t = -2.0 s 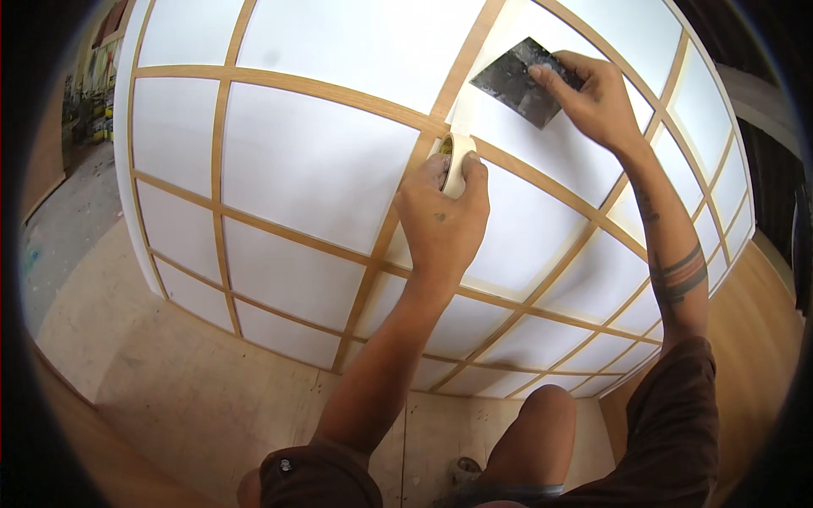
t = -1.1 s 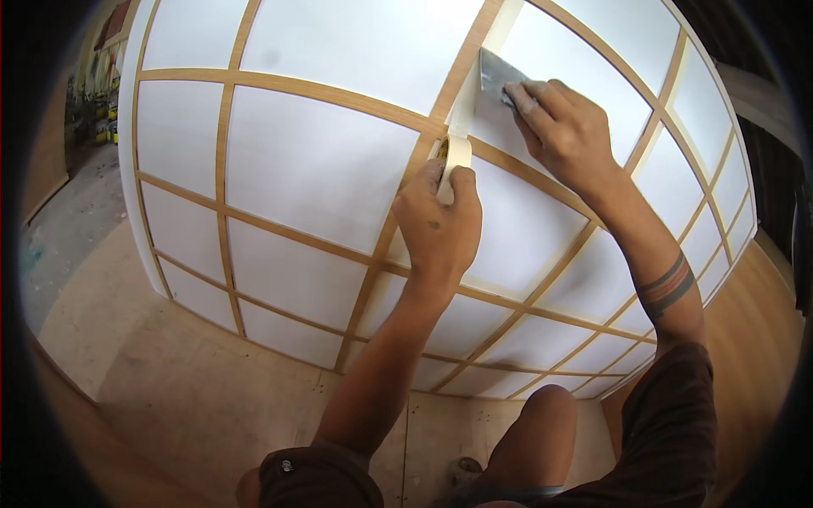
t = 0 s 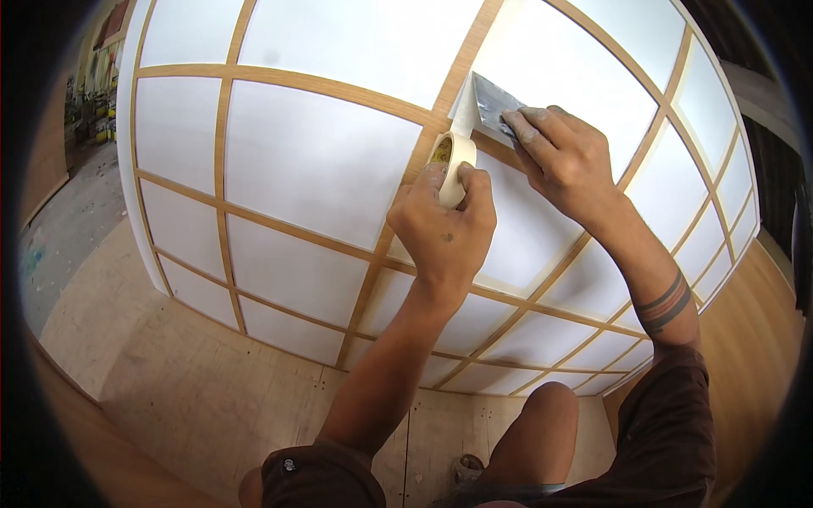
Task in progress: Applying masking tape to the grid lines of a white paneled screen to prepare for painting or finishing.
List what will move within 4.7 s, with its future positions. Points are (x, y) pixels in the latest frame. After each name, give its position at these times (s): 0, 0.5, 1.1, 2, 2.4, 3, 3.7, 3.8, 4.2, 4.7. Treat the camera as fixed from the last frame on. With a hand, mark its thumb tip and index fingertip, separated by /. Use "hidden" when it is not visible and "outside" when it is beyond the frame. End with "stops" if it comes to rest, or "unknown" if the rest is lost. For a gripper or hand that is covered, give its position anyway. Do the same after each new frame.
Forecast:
flat metal scraper blade: (495, 105) (485, 121) (492, 116) (484, 127) (481, 131) (479, 131) (510, 96) (517, 80) (530, 47) (474, 128)
right hand: (526, 139)/(514, 113) (515, 153)/(504, 130) (527, 143)/(519, 118) unknown

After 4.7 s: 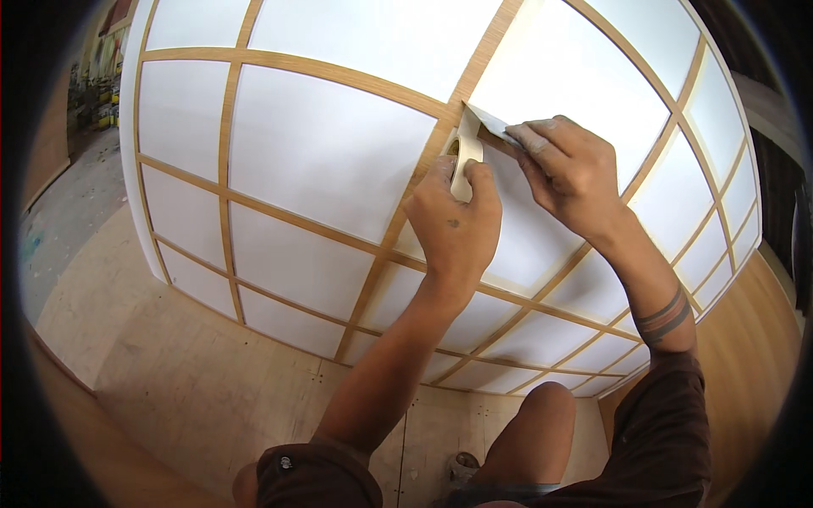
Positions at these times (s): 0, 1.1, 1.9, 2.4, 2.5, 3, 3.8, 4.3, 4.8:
roll of cream masking tape: (464, 166) (467, 165) (468, 157) (471, 158) (470, 155) (560, 254) (579, 259) (573, 257) (494, 125)
flat metal scraper blade: (490, 123) (500, 128) (499, 122) (502, 122) (501, 121) (513, 115) outside (493, 147) (582, 228)
left hand: (473, 160)/(476, 166) (479, 156)/(480, 176) (485, 148)/(482, 169) (490, 146)/(488, 169) (500, 150)/(491, 169) (560, 283)/(553, 272) (572, 285)/(573, 274) (554, 276)/(558, 259) (488, 183)/(488, 147)
right hand: (526, 149)/(517, 127) (530, 144)/(520, 128) (529, 135)/(523, 124) (530, 133)/(521, 123) (529, 133)/(521, 124) (532, 117)/(534, 114) (599, 3)/outside (533, 169)/(520, 144) (601, 228)/(611, 216)

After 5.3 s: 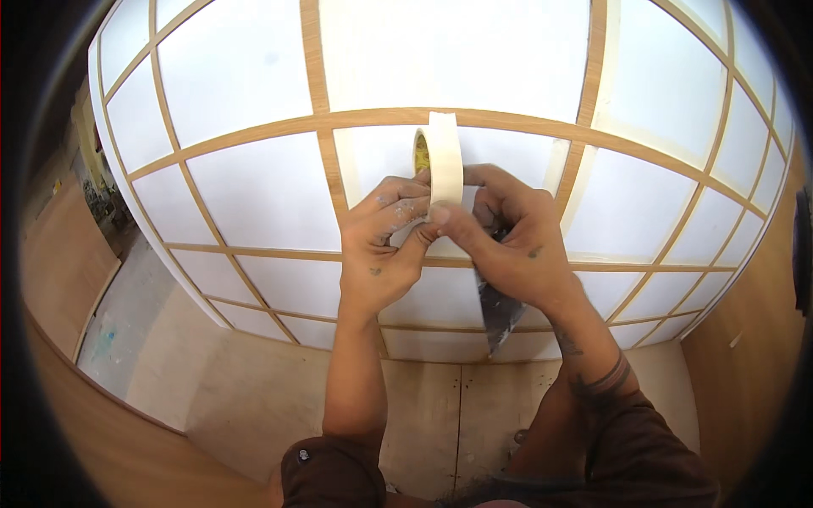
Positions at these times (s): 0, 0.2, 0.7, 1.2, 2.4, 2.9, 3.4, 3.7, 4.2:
roll of cream masking tape: (440, 165) (460, 168) (439, 170) (426, 226) (449, 226) (520, 105) (593, 59) (587, 118) (586, 101)
flat metal scraper blade: (499, 302) (507, 292) (495, 291) (513, 275) (524, 271) (580, 259) (607, 201) (597, 229) (600, 232)
left hand: (440, 219)/(442, 197) (428, 202)/(430, 189) (415, 115)/(413, 120) (423, 155)/(415, 156) (447, 156)/(436, 159) (524, 27)/(500, 28) outside outside outside
right hand: (447, 202)/(451, 200) (456, 190)/(456, 193) (440, 199)/(450, 207) (461, 166)/(464, 175) (487, 162)/(487, 161) (516, 166)/(528, 124) (610, 101)/(606, 100) (589, 109)/(588, 133) (587, 105)/(585, 116)

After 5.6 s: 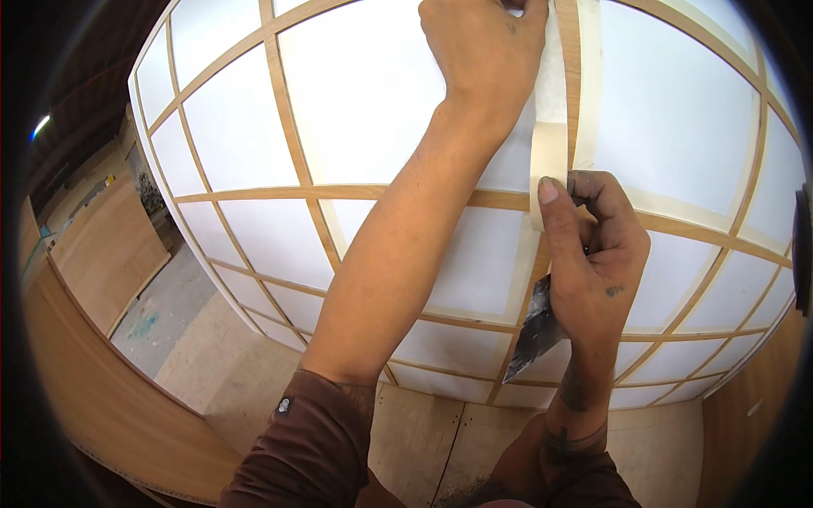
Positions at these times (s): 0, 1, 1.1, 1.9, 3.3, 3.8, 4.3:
roll of cream masking tape: (549, 173) (553, 174) (544, 173) (543, 173) (540, 246) (538, 244) (545, 240)
flat metal scraper blade: (535, 330) (536, 327) (532, 327) (527, 338) (533, 358) (529, 356) (538, 386)
left hand: outside (549, 12)/(545, 1) (542, 23)/outside (543, 47)/outside (538, 101)/(532, 5) (536, 110)/(540, 5) (532, 124)/(540, 17)
right hand: (544, 184)/(551, 192) (544, 183)/(552, 196) (534, 188)/(543, 204) (535, 220)/(547, 214) (550, 211)/(550, 264) (547, 208)/(545, 261) (527, 253)/(546, 289)

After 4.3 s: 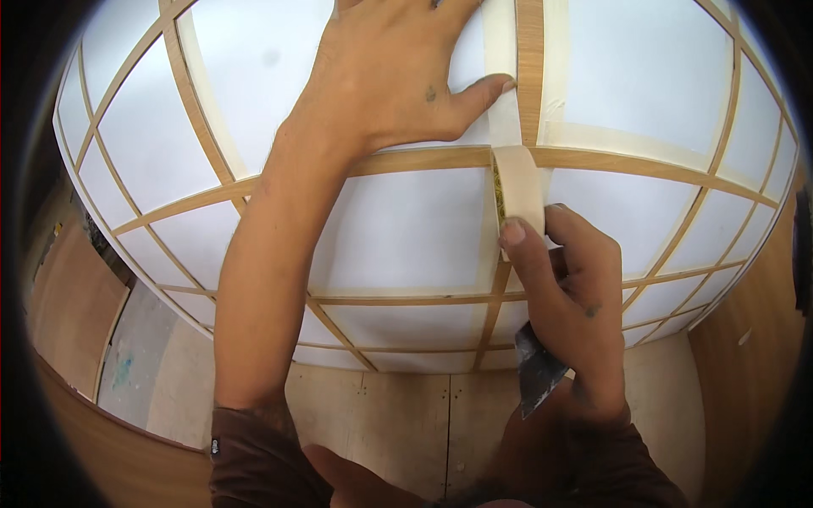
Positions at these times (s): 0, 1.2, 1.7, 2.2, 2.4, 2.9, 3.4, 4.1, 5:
roll of cream masking tape: (518, 199) (523, 197) (508, 229) (509, 229) (518, 239) (512, 232) (511, 227) (513, 227) (511, 242)
flat metal scraper blade: (539, 368) (531, 368) (523, 377) (519, 372) (524, 389) (521, 376) (522, 370) (532, 365) (579, 340)
left hand: (483, 67)/outside (486, 120)/outside (481, 123)/outside (480, 124)/outside (484, 130)/outside unknown
right hand: (500, 217)/(526, 255) (512, 234)/(544, 263) (497, 239)/(533, 285) (493, 241)/(528, 284) (499, 248)/(539, 297) (497, 240)/(534, 287) (498, 231)/(536, 280) (495, 232)/(531, 277) (622, 179)/(589, 266)

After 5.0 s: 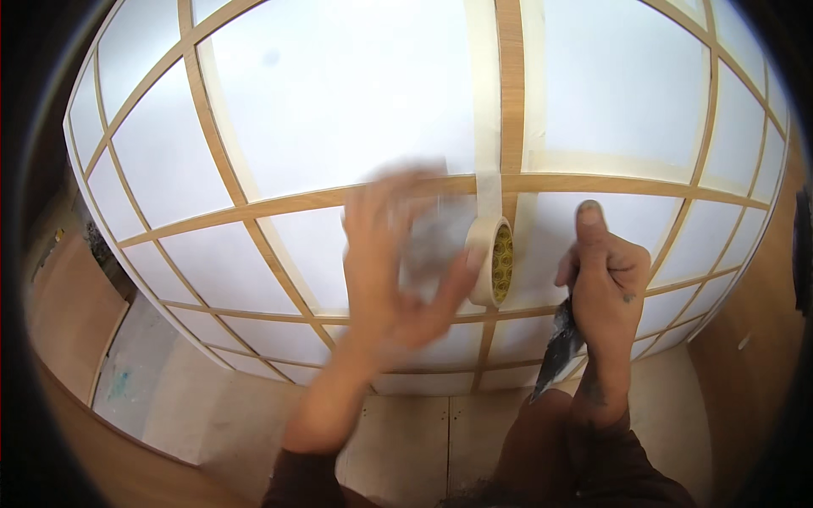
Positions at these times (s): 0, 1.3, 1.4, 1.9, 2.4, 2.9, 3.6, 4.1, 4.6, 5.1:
roll of cream masking tape: (489, 260) (494, 243) (497, 243) (511, 244) (504, 240) (490, 244) (231, 298) (261, 297) (296, 293) (321, 288)
flat metal scraper blade: (559, 347) (477, 76) (465, 78) (458, 110) (442, 132) (434, 162) (431, 154) (436, 110) (456, 72) outside
left hand: (479, 257)/(460, 194) (511, 276)/(501, 246) (521, 278)/(504, 241) (543, 286)/(526, 246) (534, 280)/(517, 244) (517, 275)/(511, 249) (261, 331)/(257, 304) (287, 337)/(278, 308) (326, 341)/(314, 319) (352, 335)/(341, 307)
right hand: (589, 195)/(565, 279) (489, 59)/(497, 25) (477, 61)/(484, 30) (473, 93)/(476, 65) (473, 116)/(474, 102) (469, 163)/(481, 150) (466, 145)/(477, 125) (454, 99)/(459, 72) (479, 51)/(476, 30) outside

